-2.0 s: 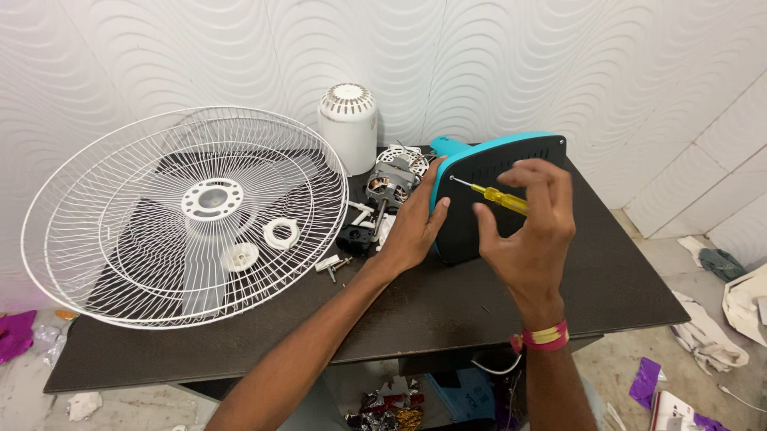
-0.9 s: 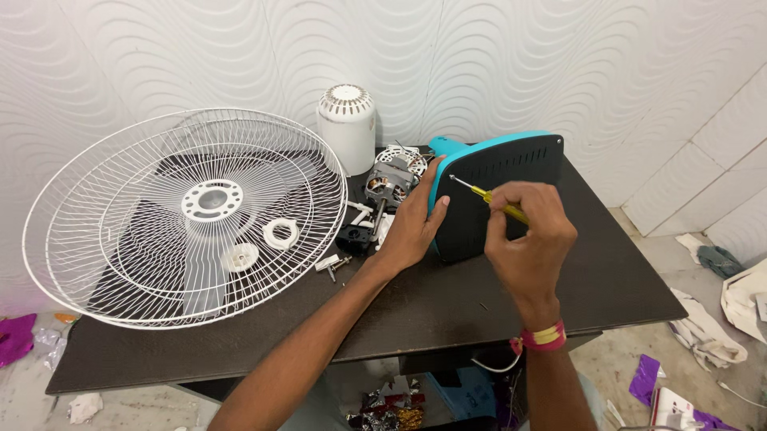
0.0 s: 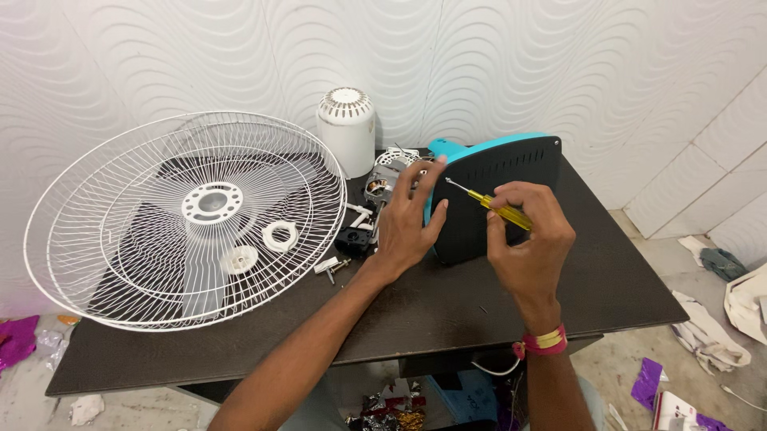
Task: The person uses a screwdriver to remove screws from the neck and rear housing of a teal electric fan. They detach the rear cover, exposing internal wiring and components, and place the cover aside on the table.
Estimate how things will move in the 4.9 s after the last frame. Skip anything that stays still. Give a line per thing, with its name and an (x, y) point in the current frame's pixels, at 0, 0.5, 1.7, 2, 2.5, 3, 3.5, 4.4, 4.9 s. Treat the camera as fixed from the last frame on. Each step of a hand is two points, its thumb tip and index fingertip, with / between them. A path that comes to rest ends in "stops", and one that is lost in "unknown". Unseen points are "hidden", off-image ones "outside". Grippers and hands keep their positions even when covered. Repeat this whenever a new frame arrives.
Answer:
yellow-handled screwdriver: (494, 205) (491, 213) (468, 233) (465, 234) (464, 231) (463, 234) stops
teal fan base with black bottom plate: (493, 196) (492, 195) (484, 194) (480, 193) stops
small silver screw: (448, 180) (424, 177) hidden hidden hidden hidden hidden hidden hidden
left hand: (445, 203)/(440, 159) (444, 188)/(442, 177) (426, 167)/(414, 180) (421, 166)/(407, 188) (427, 170)/(412, 180) (427, 182)/(443, 158) (429, 179)/(427, 169) (438, 181)/(425, 156) (391, 219)/(392, 213)
right hand: (494, 207)/(496, 203) (492, 213)/(495, 211) (469, 229)/(472, 227) (463, 231)/(466, 228) (468, 226)/(465, 223) (466, 227)/(463, 225) (464, 230)/(463, 225) stops

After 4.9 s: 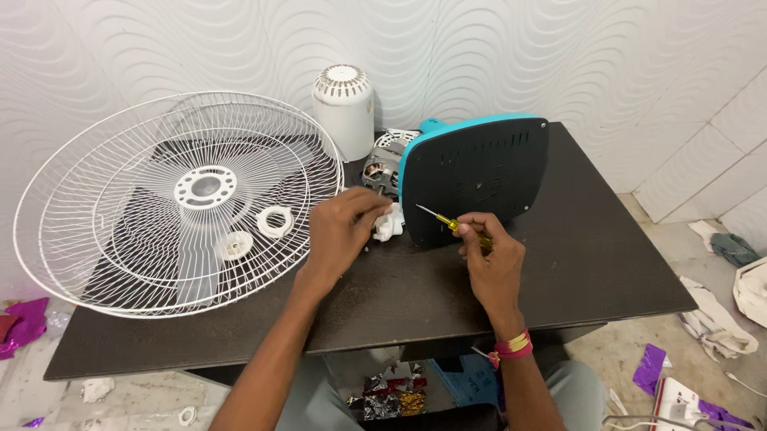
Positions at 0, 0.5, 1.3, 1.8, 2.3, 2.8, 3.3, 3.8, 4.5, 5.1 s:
yellow-handled screwdriver: (459, 227) (458, 229) (462, 227) (493, 220) (492, 220) (504, 221) (614, 211) (610, 190) stops
teal fan base with black bottom plate: (475, 181) (475, 181) (475, 181) (475, 181) (475, 181) (477, 180) (485, 191) stops
small silver screw: (543, 125) (543, 125) (543, 125) (543, 125) (543, 125) (543, 125) (543, 125) (543, 125) (573, 153) (570, 152)
left hand: (385, 207)/(386, 200) (361, 252)/(370, 240) (362, 212)/(371, 204) (326, 208)/(348, 193) (370, 178)/(369, 163) (428, 192)/(415, 163) (430, 183)/(409, 143) (467, 176)/(445, 153) (469, 190)/(447, 155) (468, 190)/(448, 156)
right hand: (462, 224)/(459, 219) (460, 225)/(458, 221) (470, 224)/(463, 221) (486, 222)/(495, 215) (495, 222)/(487, 219) (501, 222)/(512, 218) (610, 210)/(621, 207) (610, 189)/(617, 185) (603, 189)/(610, 184) (603, 188)/(612, 183)

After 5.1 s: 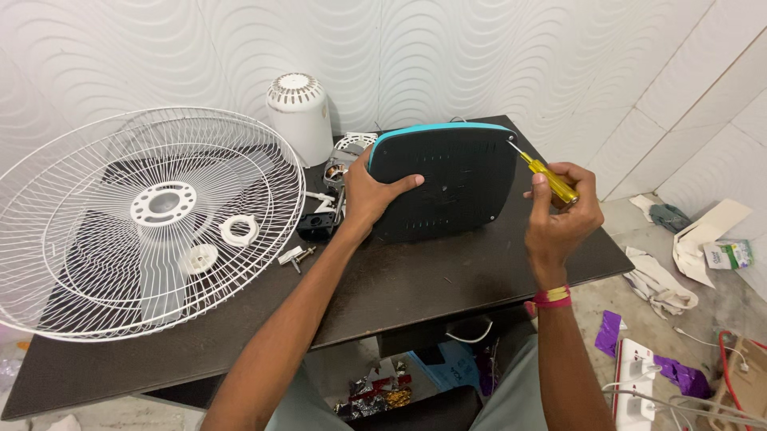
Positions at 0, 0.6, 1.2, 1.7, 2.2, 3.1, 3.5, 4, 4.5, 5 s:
yellow-handled screwdriver: (544, 172) (548, 168) (544, 164) (545, 165) (541, 157) (542, 147) (534, 146) (532, 146) (541, 142) (540, 146)
right hand: (542, 170)/(550, 165) (546, 167)/(554, 165) (543, 155)/(550, 163) (538, 158)/(543, 161) (539, 148)/(538, 161) (534, 152)/(543, 136) (542, 143)/(549, 148) (539, 143)/(549, 142) (533, 143)/(549, 130) (537, 152)/(546, 140)

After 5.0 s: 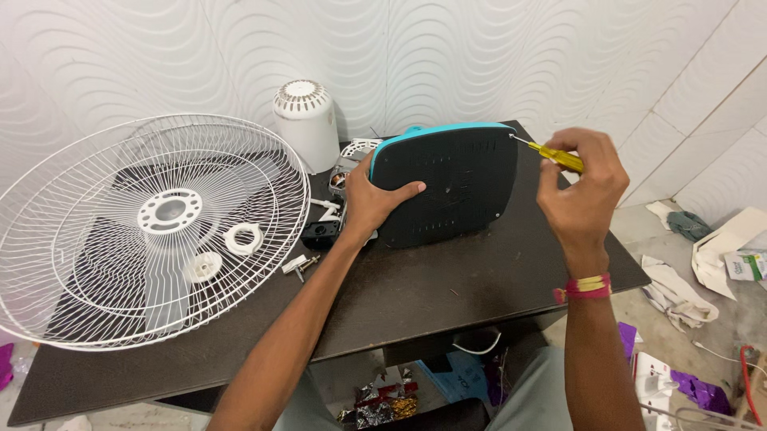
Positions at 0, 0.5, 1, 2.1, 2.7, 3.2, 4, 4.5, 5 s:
yellow-handled screwdriver: (550, 153) (548, 152) (545, 154) (547, 152) (549, 152) (552, 151) (582, 163) (535, 145) (527, 156)
small silver screw: (511, 135) (509, 133) (510, 133) (509, 134) (508, 135) (508, 135) (508, 135) (510, 134) (493, 146)
right hand: (547, 160)/(556, 147) (549, 156)/(553, 148) (545, 139)/(565, 137) (550, 144)/(564, 143) (544, 145)/(563, 143) (554, 153)/(559, 148) (575, 145)/(583, 139) (511, 130)/(518, 141) (496, 149)/(501, 148)

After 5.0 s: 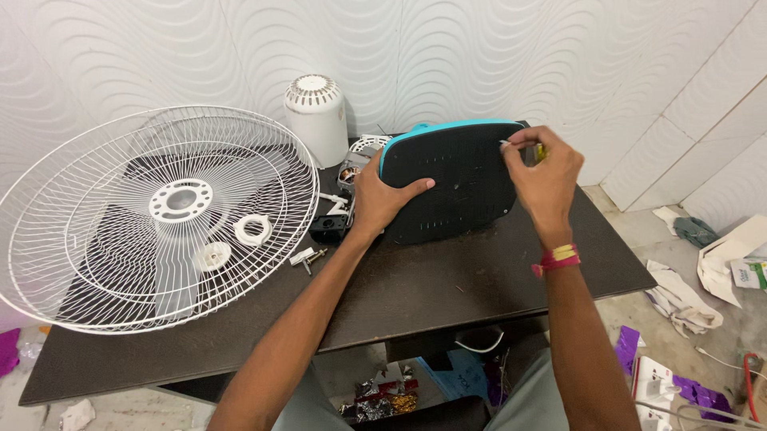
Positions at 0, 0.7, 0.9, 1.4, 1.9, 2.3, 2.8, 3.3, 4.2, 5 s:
yellow-handled screwdriver: (539, 153) (438, 207) (419, 217) (406, 234) (438, 226) (515, 201) (544, 236) (547, 234) (549, 230) (538, 215)
teal fan base with black bottom plate: (453, 183) (458, 183) (458, 183) (458, 183) (458, 183) (458, 183) (462, 181) (470, 177) (476, 179) (469, 172)
small silver screw: (505, 142) (397, 201) (381, 211) hidden hidden hidden (342, 253) hidden hidden hidden
left hand: (435, 184)/(410, 150) (392, 206)/(388, 198) (381, 216)/(381, 204) (330, 250)/(332, 246) (338, 250)/(330, 254) (384, 240)/(370, 211) (424, 210)/(389, 179) (438, 212)/(420, 171) (442, 215)/(428, 178) (434, 212)/(421, 169)
right hand: (507, 146)/(513, 145) (408, 199)/(401, 203) (388, 212)/(382, 217) (375, 236)/(377, 235) (430, 228)/(418, 215) (525, 183)/(534, 189) (552, 235)/(558, 233) (547, 233)/(549, 233) (546, 228)/(553, 227) (535, 218)/(543, 213)

